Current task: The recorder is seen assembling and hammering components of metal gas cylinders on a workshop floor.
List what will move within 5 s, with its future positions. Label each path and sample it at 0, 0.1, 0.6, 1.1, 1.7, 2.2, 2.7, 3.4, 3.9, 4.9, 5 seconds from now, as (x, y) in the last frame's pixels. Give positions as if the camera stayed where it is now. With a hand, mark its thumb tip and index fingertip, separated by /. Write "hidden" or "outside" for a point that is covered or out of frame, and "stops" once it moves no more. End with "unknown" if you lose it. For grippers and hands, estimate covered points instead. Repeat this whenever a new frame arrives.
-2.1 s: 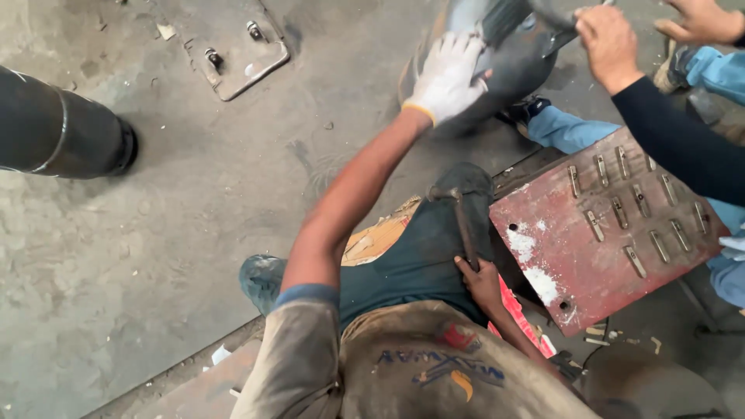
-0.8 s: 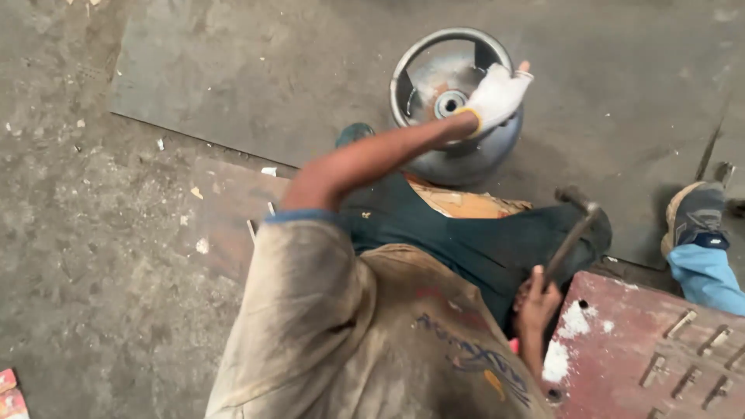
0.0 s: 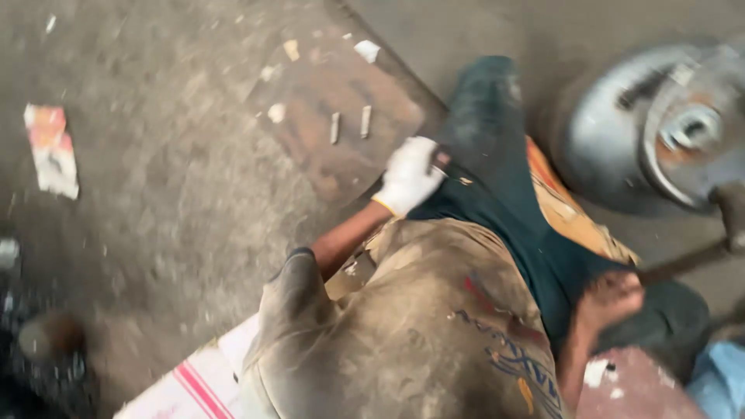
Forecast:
metal-handled hammer: (696, 254) (682, 235) (639, 242) (674, 225) (727, 205) (665, 229) (678, 264) (673, 225) outside (578, 294) (587, 295)
small steel stamping punch: (365, 121) (365, 121) (498, 141) (676, 135) (674, 118) (442, 140) (374, 156) stops
small steel stamping punch: (335, 128) (335, 128) (335, 128) (335, 128) (335, 128) (335, 128) (340, 127) (705, 124) (682, 122) (330, 138) (319, 141)
left hand: (442, 163)/(441, 151) (380, 141)/(373, 130) (487, 158)/(491, 138) (651, 138)/(673, 130) (655, 136)/(667, 119) (443, 152)/(440, 126) (356, 142)/(346, 129) (657, 135)/(676, 120) (648, 135)/(663, 124) (331, 153)/(324, 135) (314, 155)/(305, 140)
right hand: (631, 274)/(611, 282) (637, 267)/(613, 275) (609, 275)/(591, 285) (641, 266)/(615, 279) (646, 245)/(639, 256) (621, 265)/(601, 274) (659, 273)/(635, 286) (623, 262)/(612, 264) outside (543, 317)/(526, 327) (552, 317)/(533, 325)

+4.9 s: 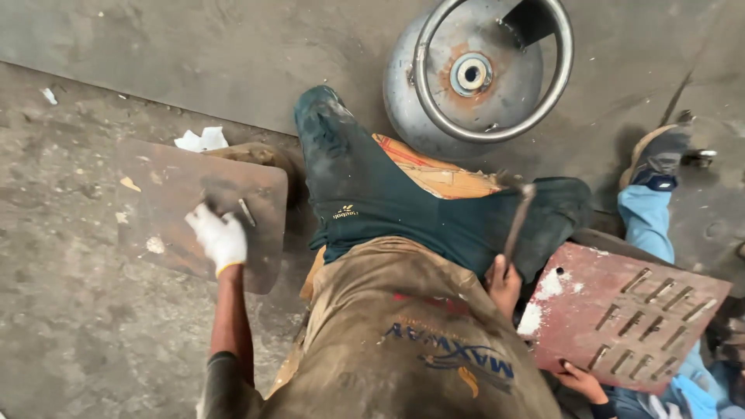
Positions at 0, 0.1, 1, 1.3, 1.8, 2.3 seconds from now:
grey gas cylinder with ring collar: (468, 79) (468, 79) (491, 85) (446, 91) (356, 10) outside
metal-handled hammer: (518, 221) (525, 219) (554, 217) (540, 224) stops
left hand: (231, 212)/(214, 199) (218, 221)/(200, 213) (465, 37)/(475, 38) (390, 68)/(396, 64) (348, 96)/(330, 26) (290, 10)/outside
right hand: (500, 258)/(492, 273) (506, 254)/(495, 268) (520, 243)/(511, 260) (515, 247)/(508, 263) stops

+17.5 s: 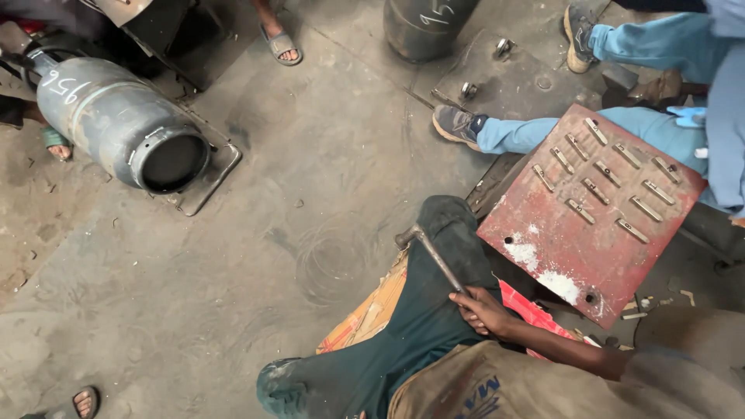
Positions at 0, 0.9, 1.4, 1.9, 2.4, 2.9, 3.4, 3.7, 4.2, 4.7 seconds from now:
metal-handled hammer: (439, 261) (434, 258) (439, 248) (434, 246) stops

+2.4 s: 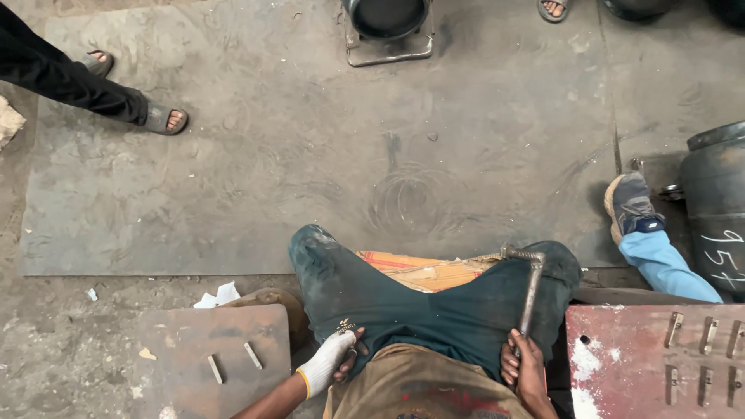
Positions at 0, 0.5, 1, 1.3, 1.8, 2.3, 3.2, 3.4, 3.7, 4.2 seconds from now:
grey gas cylinder marked 956: (385, 14) (385, 14) (385, 14) (385, 14) (385, 14) (385, 14) (385, 14) (385, 14) (397, 90) (387, 150)
left hand: (355, 332)/(361, 354) (357, 328)/(361, 353) (355, 329)/(361, 353) (356, 329)/(362, 353) (354, 332)/(361, 354) (356, 330)/(363, 352) (392, 179)/(384, 172) (397, 110)/(383, 88) (433, 70)/(408, 48) (424, 180)/(405, 178)
right hand: (514, 331)/(511, 345) (513, 331)/(510, 345) (514, 331)/(510, 345) (514, 331)/(510, 346) (514, 331)/(510, 345) (516, 330)/(513, 344) (522, 322)/(517, 333) (523, 320)/(518, 332) (525, 320)/(520, 333) (528, 313)/(522, 324)

